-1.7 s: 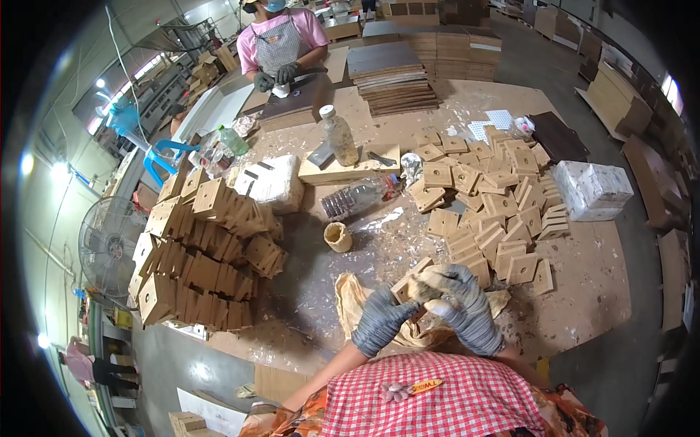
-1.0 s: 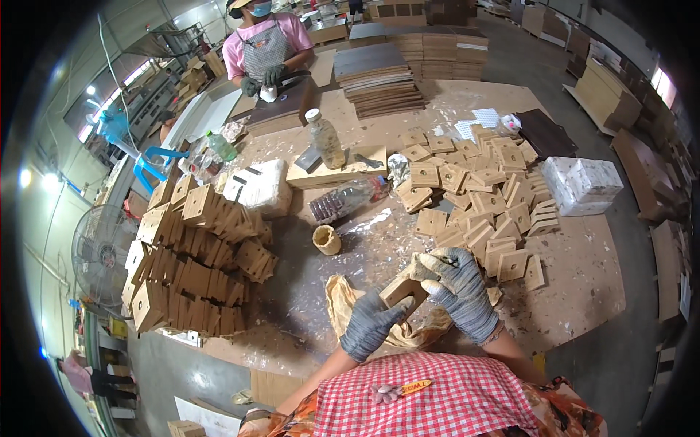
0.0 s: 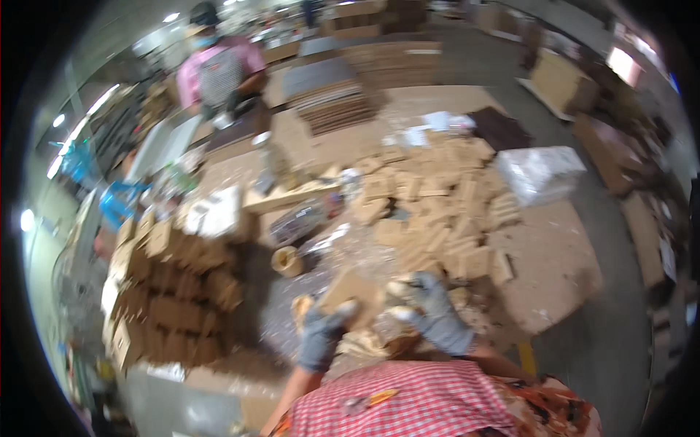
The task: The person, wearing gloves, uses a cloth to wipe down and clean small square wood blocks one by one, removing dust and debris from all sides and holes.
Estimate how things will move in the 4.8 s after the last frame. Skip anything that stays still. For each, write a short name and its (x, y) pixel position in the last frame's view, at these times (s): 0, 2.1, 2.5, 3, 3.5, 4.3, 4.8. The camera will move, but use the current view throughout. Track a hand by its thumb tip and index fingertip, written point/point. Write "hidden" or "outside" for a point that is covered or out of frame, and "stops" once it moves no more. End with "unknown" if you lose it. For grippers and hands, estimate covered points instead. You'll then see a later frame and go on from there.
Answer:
small stained wiping rag: (399, 290) (375, 303) (376, 302) (381, 298) (385, 290) (361, 294) (383, 304)
small stack of square wood blocks: (354, 297) (336, 300) (351, 308) (364, 308) (370, 304) (361, 311) (374, 279)
left hand: (344, 313)/(341, 299) (307, 298)/(328, 289) (317, 301)/(333, 295) (348, 316)/(346, 305) (364, 317)/(366, 311) (345, 311)/(350, 311) (357, 311)/(360, 306)
right hand: (392, 313)/(388, 285) (387, 316)/(373, 296) (385, 313)/(375, 296) (389, 306)/(380, 292) (396, 298)/(389, 282) (379, 307)/(370, 287) (390, 300)/(378, 291)

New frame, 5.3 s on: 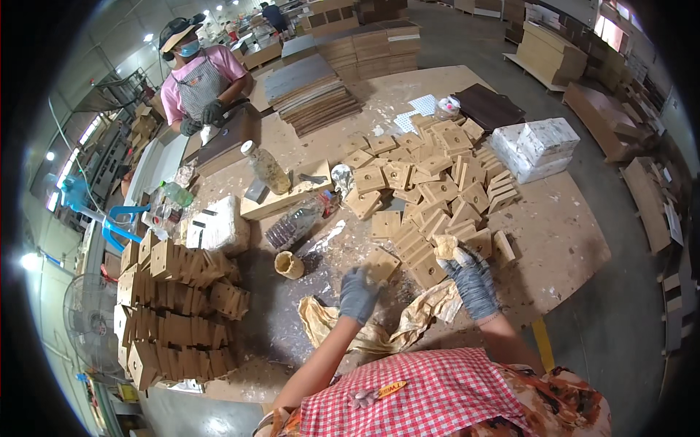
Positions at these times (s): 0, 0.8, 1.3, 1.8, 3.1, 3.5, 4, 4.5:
small stained wiping rag: (445, 247) (424, 260) (395, 290) (416, 255) (369, 313) (387, 275) (402, 276) (371, 297)
small stack of square wood blocks: (381, 265) (376, 268) (369, 277) (365, 278) (338, 285) (342, 289) (350, 290) (358, 296)
left hand: (382, 284)/(371, 267) (375, 284)/(376, 281) (367, 293)/(368, 285) (363, 295)/(364, 279) (340, 300)/(344, 290) (344, 300)/(349, 293) (350, 300)/(353, 292) (341, 302)/(340, 286)
right hand: (458, 253)/(449, 244) (433, 272)/(431, 255) (397, 312)/(391, 288) (414, 275)/(416, 252) (383, 333)/(372, 311) (393, 296)/(390, 270) (416, 280)/(410, 265) (387, 307)/(375, 289)

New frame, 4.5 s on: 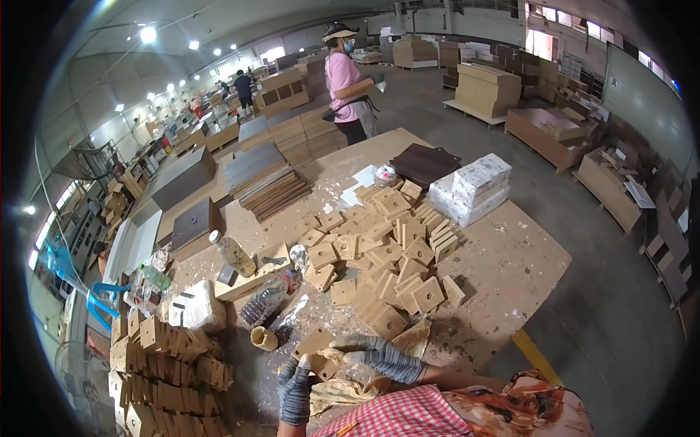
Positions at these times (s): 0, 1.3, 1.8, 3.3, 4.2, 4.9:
small stained wiping rag: (334, 354) (342, 360) (344, 353) (337, 345) (342, 342) (344, 337)
small stack of square wood blocks: (317, 352) (322, 362) (326, 363) (328, 366) stops
left hand: (308, 361)/(306, 349) (289, 367)/(299, 364) (317, 382)/(311, 363) (326, 377)/(323, 363) (335, 370)/(332, 364) (326, 371)/(327, 363)
right hand: (349, 360)/(337, 347) (352, 367)/(338, 353) (354, 361)/(341, 349) (351, 352)/(339, 339) (353, 354)/(346, 334) (353, 352)/(346, 332)

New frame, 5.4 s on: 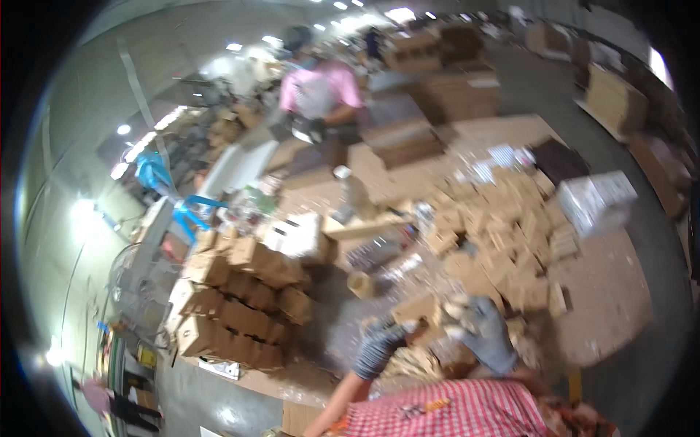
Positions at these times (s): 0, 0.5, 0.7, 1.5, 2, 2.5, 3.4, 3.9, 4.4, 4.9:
small stained wiping rag: (454, 314) (426, 331) (449, 312) (460, 321) (456, 326) (457, 328) (638, 228) (494, 317) (493, 318) (483, 323)
small stack of square wood blocks: (420, 317) (413, 312) (414, 307) (379, 316) (381, 315) (298, 300) stops
small stack of square wood blocks: hidden hidden hidden hidden hidden hidden (491, 306) (491, 306) (491, 306) (459, 331)
large stained beige cloth: (421, 363) (421, 363) (421, 363) (421, 363) (421, 363) (421, 363) (421, 363) (431, 365) (438, 364) (434, 359)
left hand: (409, 327)/(412, 317) (405, 318)/(407, 334) (393, 306)/(403, 324) (397, 312)/(403, 319) (396, 309)/(402, 321) (293, 307)/(306, 309) (295, 320)/(293, 314) (357, 322)/(358, 314) (390, 326)/(394, 317) (448, 324)/(454, 320)
right hand: (454, 333)/(453, 310) (438, 354)/(431, 335) (449, 331)/(449, 309) (458, 339)/(458, 319) (454, 345)/(454, 325) (458, 345)/(457, 326) (633, 238)/(647, 217) (486, 326)/(491, 309) (487, 331)/(488, 316) (474, 333)/(482, 319)

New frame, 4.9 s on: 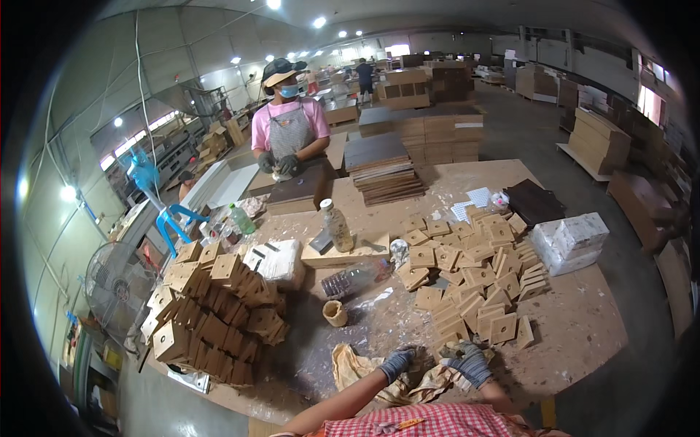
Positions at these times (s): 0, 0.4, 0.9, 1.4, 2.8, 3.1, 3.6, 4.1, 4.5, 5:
small stained wiping rag: (451, 352) (448, 347) (438, 351) (452, 366) (366, 362) (400, 348) (378, 349) (635, 303) (649, 319) (405, 340)
small stack of square wood blocks: (427, 358) (429, 352) (418, 363) (394, 380) (356, 365) (370, 358) (351, 364) (386, 363) (377, 353) (377, 356)
left hand: (415, 352)/(422, 349) (420, 351)/(423, 349) (405, 353)/(414, 350) (386, 372)/(393, 365) (371, 373)/(379, 361) (377, 368)/(384, 354) (361, 371)/(366, 357) (377, 367)/(382, 352) (375, 358)/(381, 346) (383, 360)/(389, 352)
right hand: (441, 362)/(449, 348) (442, 358)/(444, 341) (445, 359)/(439, 346) (458, 375)/(454, 361) (362, 383)/(365, 358) (388, 365)/(395, 342) (370, 367)/(372, 344) (641, 296)/(637, 294) (661, 314)/(671, 313) (409, 351)/(413, 334)

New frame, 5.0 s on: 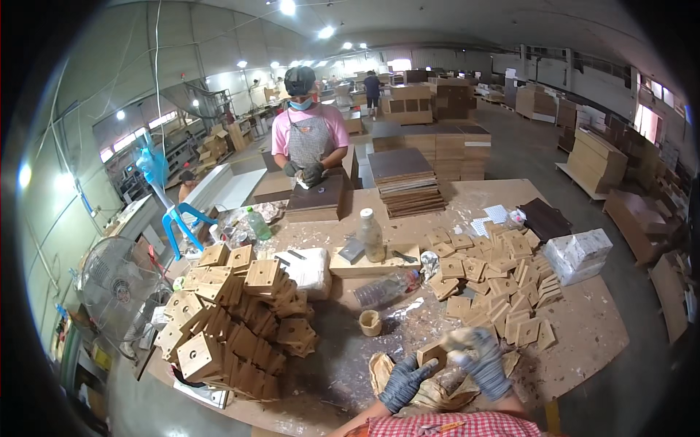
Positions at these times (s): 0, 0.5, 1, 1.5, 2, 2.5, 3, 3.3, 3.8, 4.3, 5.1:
small stained wiping rag: (457, 341) (439, 341) (462, 327) (453, 353) (443, 355) (458, 344) (456, 338) (451, 343) (431, 348) (466, 334) (427, 355)
small stack of square wood blocks: (433, 357) (425, 352) (429, 352) (418, 345) (423, 338) (422, 345) (436, 363) (433, 359) (421, 356) (435, 354) (410, 360)
left hand: (434, 362)/(435, 355) (431, 359)/(434, 350) (427, 352)/(429, 350) (410, 351)/(415, 342) (416, 343)/(421, 338) (411, 343)/(422, 342) (435, 367)/(432, 352) (429, 363)/(429, 360) (429, 365)/(431, 356) (429, 363)/(430, 352) (418, 374)/(424, 362)
right hand: (463, 350)/(464, 335) (435, 358)/(436, 339) (460, 342)/(459, 324) (451, 370)/(450, 351) (438, 375)/(438, 354) (452, 365)/(456, 344) (456, 357)/(460, 334) (449, 358)/(450, 338) (430, 367)/(429, 344) (465, 344)/(465, 330) (428, 372)/(426, 351)

